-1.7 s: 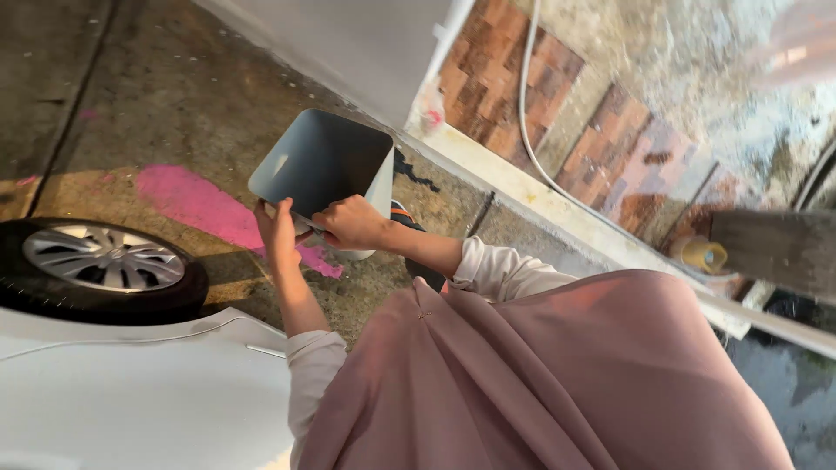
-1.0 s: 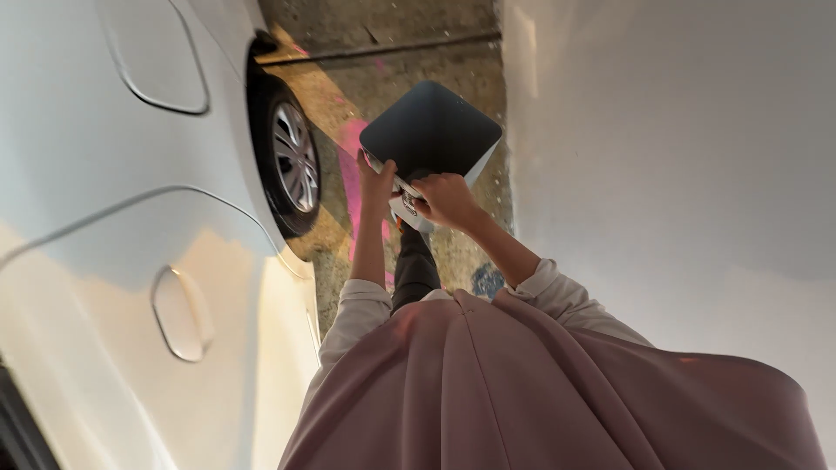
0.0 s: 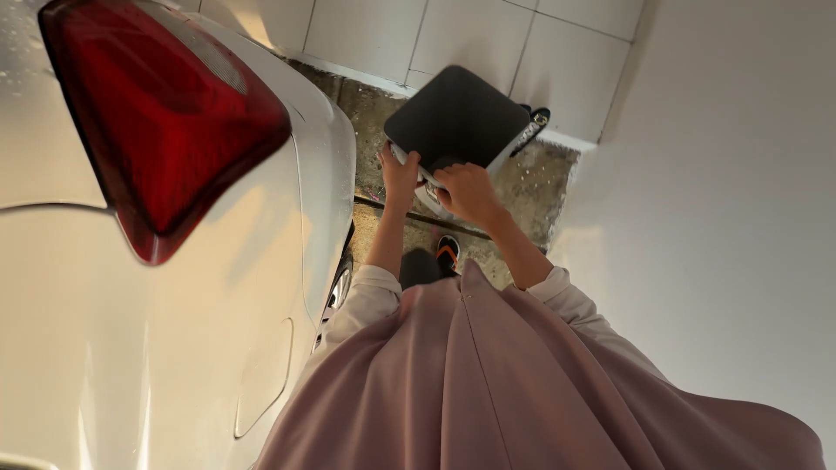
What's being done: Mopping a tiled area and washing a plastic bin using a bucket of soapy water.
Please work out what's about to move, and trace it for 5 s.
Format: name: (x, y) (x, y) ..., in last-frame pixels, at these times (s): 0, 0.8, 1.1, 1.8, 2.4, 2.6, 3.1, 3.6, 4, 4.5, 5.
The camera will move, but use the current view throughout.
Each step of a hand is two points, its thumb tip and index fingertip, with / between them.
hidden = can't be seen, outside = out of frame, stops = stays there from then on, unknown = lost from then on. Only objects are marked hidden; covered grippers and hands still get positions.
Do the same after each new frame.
grey plastic bin: (457, 131) outside outside outside outside outside outside outside outside outside outside
left hand: (417, 154)/(391, 137) outside outside outside outside outside outside outside outside outside outside
right hand: (439, 192)/(441, 183) outside outside outside outside outside outside outside outside outside outside

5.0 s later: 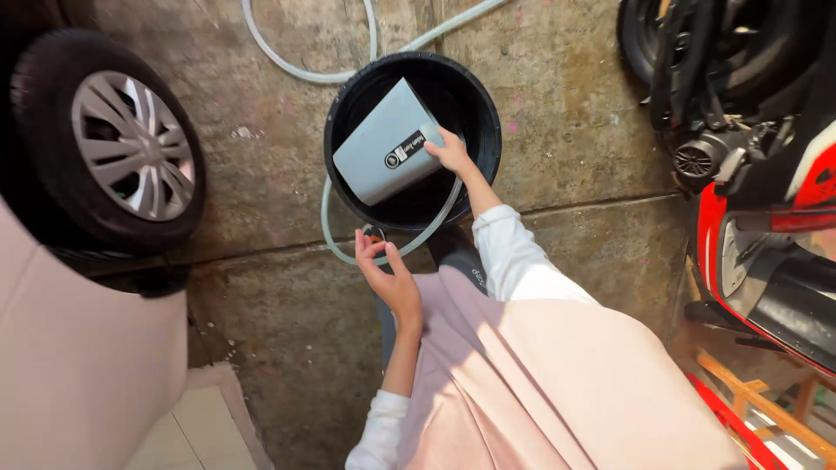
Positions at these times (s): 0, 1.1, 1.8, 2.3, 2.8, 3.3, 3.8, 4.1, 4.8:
grey plastic bin: (389, 144) (402, 150) (409, 136) (414, 144) (439, 148) (460, 163) (449, 208) (359, 311) outside
left hand: (389, 246)/(384, 243) (392, 228)/(375, 224) (387, 239)/(368, 235) (366, 226)/(344, 223) (386, 152)/(365, 160) (403, 162)/(406, 149) (385, 230)/(378, 203) (334, 339)/(322, 323) outside
right hand: (423, 144)/(432, 127) (416, 131)/(425, 119) (411, 180)/(412, 176) (435, 186)/(434, 184) (464, 199)/(466, 193) (516, 220)/(515, 221) (532, 258)/(527, 261) (451, 328)/(446, 334) outside

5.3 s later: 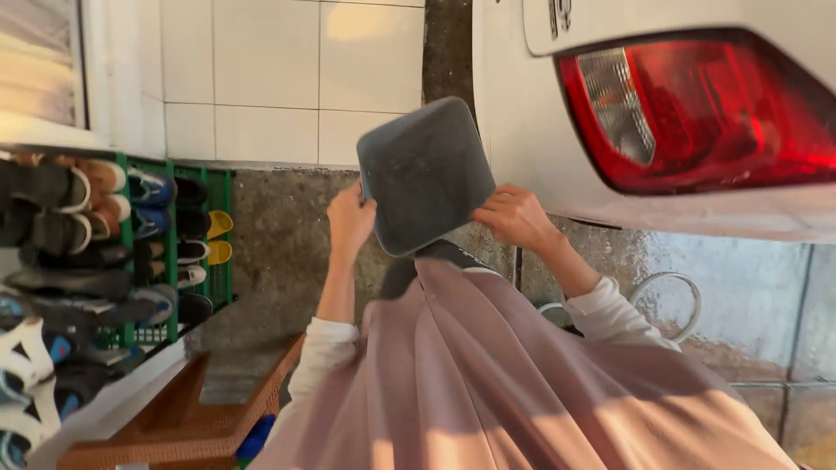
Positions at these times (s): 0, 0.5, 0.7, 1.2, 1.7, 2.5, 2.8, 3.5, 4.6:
grey plastic bin: (425, 176) outside outside outside outside outside outside outside outside
left hand: (368, 203)/(370, 177) (324, 1)/outside outside outside outside outside outside outside outside
right hand: (484, 221)/(479, 219) (437, 31)/(434, 27) outside outside outside outside outside outside outside

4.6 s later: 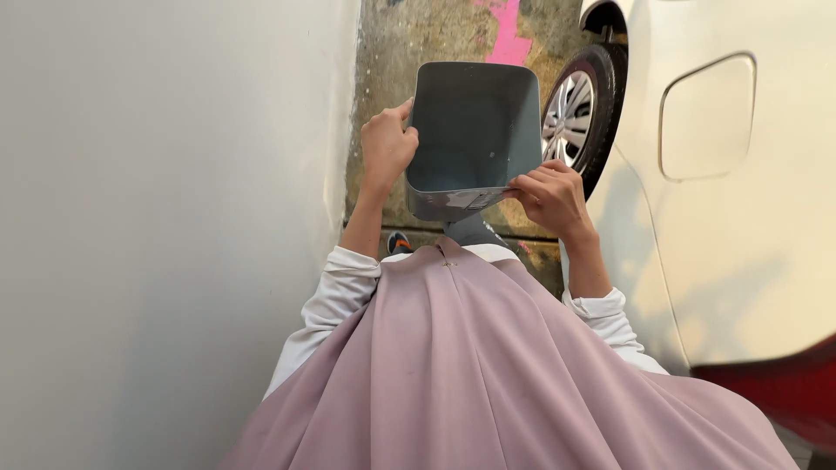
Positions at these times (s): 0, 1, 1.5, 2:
grey plastic bin: (473, 138) outside outside outside
left hand: (408, 130)/(418, 92) outside outside outside
right hand: (512, 186)/(518, 185) outside outside outside

